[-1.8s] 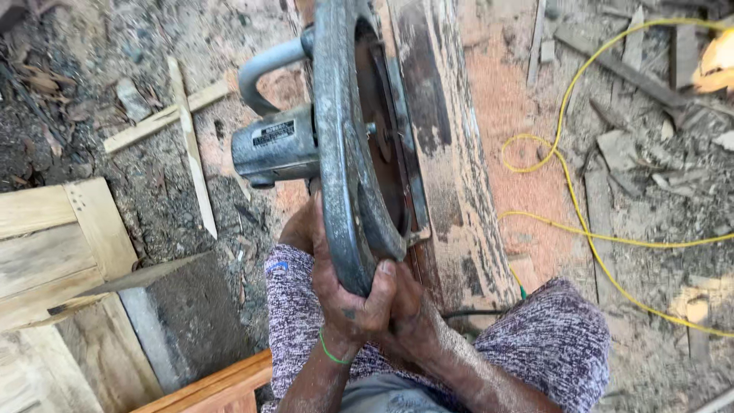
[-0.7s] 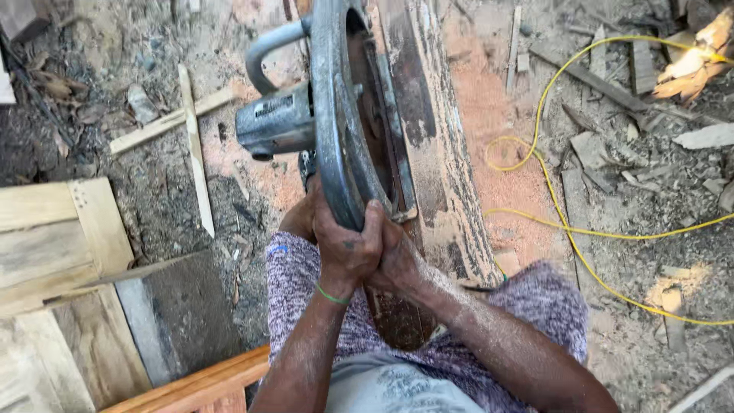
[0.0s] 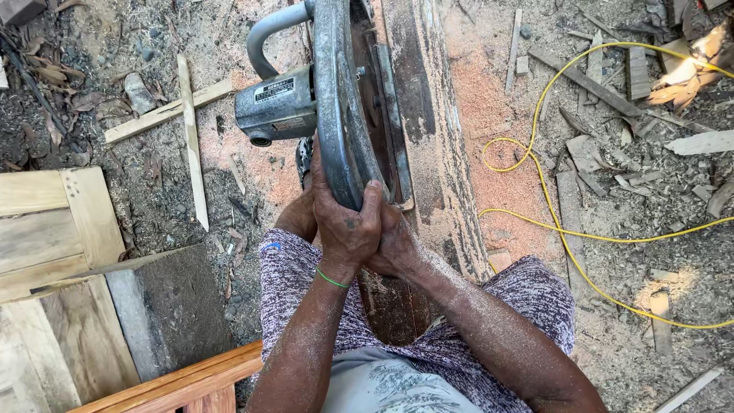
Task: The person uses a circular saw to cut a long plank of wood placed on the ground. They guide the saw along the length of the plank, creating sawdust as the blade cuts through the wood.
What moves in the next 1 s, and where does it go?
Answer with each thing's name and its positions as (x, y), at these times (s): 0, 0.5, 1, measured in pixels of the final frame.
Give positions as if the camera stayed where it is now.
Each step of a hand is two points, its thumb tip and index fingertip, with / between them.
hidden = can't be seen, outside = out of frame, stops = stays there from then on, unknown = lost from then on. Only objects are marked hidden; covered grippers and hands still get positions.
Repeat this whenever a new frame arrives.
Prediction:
left hand: (371, 188)/(317, 134) (374, 177)/(320, 130) (280, 36)/outside
right hand: (339, 232)/(352, 194) (341, 225)/(355, 192) (341, 215)/(352, 193)

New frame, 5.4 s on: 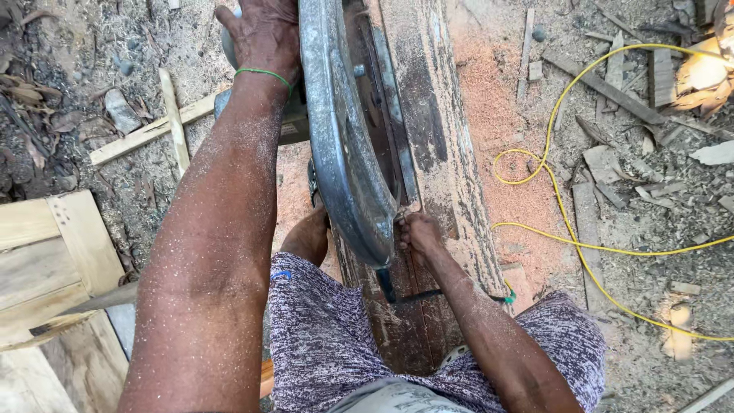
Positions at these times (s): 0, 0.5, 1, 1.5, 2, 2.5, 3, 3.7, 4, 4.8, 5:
large grey circular saw: (342, 115) (338, 106) (332, 94) (323, 86) (318, 74) (321, 77) (318, 73) (310, 64) (310, 44) (313, 21) (314, 25)
right hand: (410, 217)/(402, 219) (406, 212)/(401, 214) (404, 208)/(399, 209) (403, 201)/(398, 204) (404, 197)/(397, 201) (403, 197)/(397, 200) (402, 189)/(396, 193) (400, 183)/(394, 184) (402, 179)/(395, 180) (329, 151)/(347, 131) (333, 185)/(345, 161)

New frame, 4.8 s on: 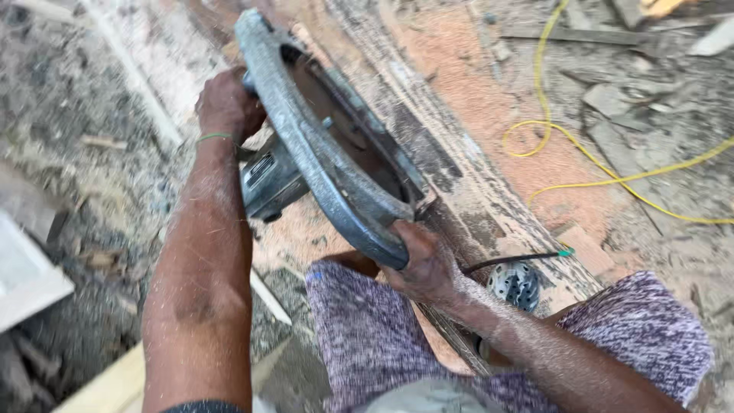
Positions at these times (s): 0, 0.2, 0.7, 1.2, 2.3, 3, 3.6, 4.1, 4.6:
large grey circular saw: (315, 147) (315, 145) (313, 141) (311, 125) (303, 121) (302, 118) (302, 119) (299, 102) (303, 110)
left hand: (268, 83)/(255, 62) (270, 84)/(253, 68) (247, 70)/(238, 56) (239, 57)/(233, 36) (235, 58)/(225, 49) (225, 43)/(223, 37) (230, 34)/(220, 47) (221, 34)/(212, 28) (392, 200)/(303, 175)
right hand: (375, 244)/(382, 223) (386, 261)/(387, 238) (372, 249)/(377, 230) (366, 235)/(367, 205) (361, 230)/(366, 212) (359, 228)/(358, 211) (359, 232)/(363, 216) (346, 215)/(350, 191) (344, 222)/(348, 189)

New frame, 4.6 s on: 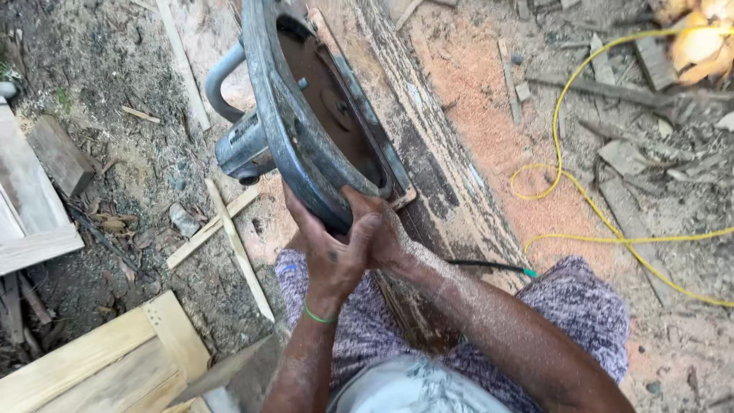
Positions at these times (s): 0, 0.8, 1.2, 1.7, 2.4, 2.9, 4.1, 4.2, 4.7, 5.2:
large grey circular saw: (298, 115) (287, 97) (287, 91) (282, 85) (277, 77) (280, 79) (274, 61) (271, 61) (267, 49) (263, 41)
left hand: (364, 211)/(286, 174) (341, 178)/(271, 140) (340, 167)/(261, 127) (334, 169)/(258, 121) (329, 163)/(255, 116) (330, 164)/(258, 118) (319, 145)/(250, 102) (318, 143)/(248, 101) (314, 134)/(241, 91) (311, 125)/(238, 84)
right hand: (323, 226)/(334, 195) (326, 204)/(334, 193) (322, 200)/(327, 177) (318, 196)/(325, 183) (312, 189)/(324, 179) (313, 194)/(330, 185) (304, 174)/(317, 164) (303, 171)/(316, 164) (297, 163)/(312, 156) (295, 157)/(308, 148)

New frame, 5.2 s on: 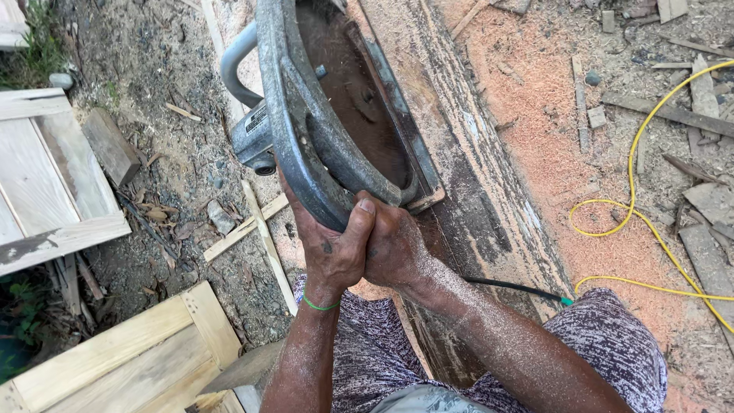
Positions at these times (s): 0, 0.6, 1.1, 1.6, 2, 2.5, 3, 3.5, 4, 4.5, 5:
large grey circular saw: (315, 106) (307, 99) (306, 95) (304, 88) (302, 100) (328, 161) (344, 210) (357, 204) (349, 212) (335, 193) (332, 164)
left hand: (363, 206)/(286, 156) (357, 198)/(282, 146) (354, 194)/(293, 146) (355, 195)/(308, 154) (351, 192)/(280, 140) (372, 228)/(304, 184) (383, 238)/(325, 199) (383, 233)/(315, 203) (386, 245)/(310, 211) (364, 219)/(286, 198) (360, 220)/(298, 187)
right hand: (341, 226)/(355, 215) (336, 220)/(351, 205) (338, 219)/(349, 202) (346, 235)/(368, 202) (337, 213)/(351, 199) (348, 252)/(369, 215) (354, 268)/(373, 229) (353, 263)/(384, 219) (348, 274)/(378, 238) (333, 297)/(360, 265) (347, 276)/(374, 245)

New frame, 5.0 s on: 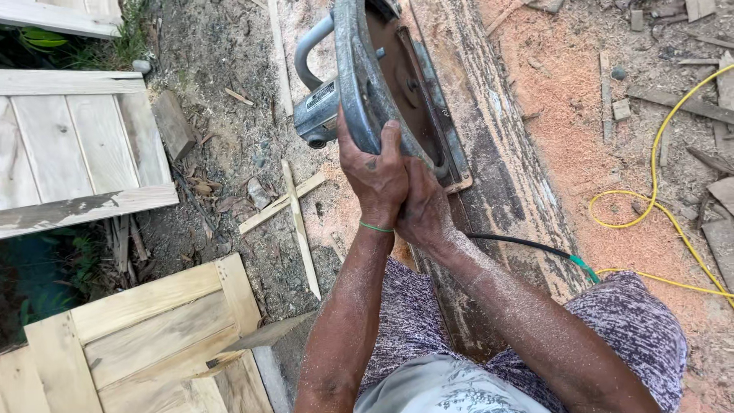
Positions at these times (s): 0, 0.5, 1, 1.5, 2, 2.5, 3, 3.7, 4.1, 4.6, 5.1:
large grey circular saw: (373, 86) (369, 71) (366, 52) (358, 37) (356, 30) (352, 23) (347, 13) (346, 3) outside outside outside
left hand: (390, 125)/(345, 100) (387, 113)/(341, 86) (377, 82)/(334, 56) (371, 66)/(329, 41) (367, 57)/(325, 31) (362, 48)/(323, 21) (359, 38)/(322, 11) (354, 26)/(317, 1) (350, 20)/outside (349, 13)/outside (346, 11)/outside
right hand: (373, 194)/(398, 168) (369, 183)/(394, 154) (363, 155)/(385, 128) (359, 141)/(381, 113) (354, 133)/(378, 104) (349, 124)/(375, 91) (349, 115)/(373, 79) (342, 106)/(370, 71) (340, 101)/(367, 66) (338, 98)/(365, 60) (340, 97)/(364, 60)

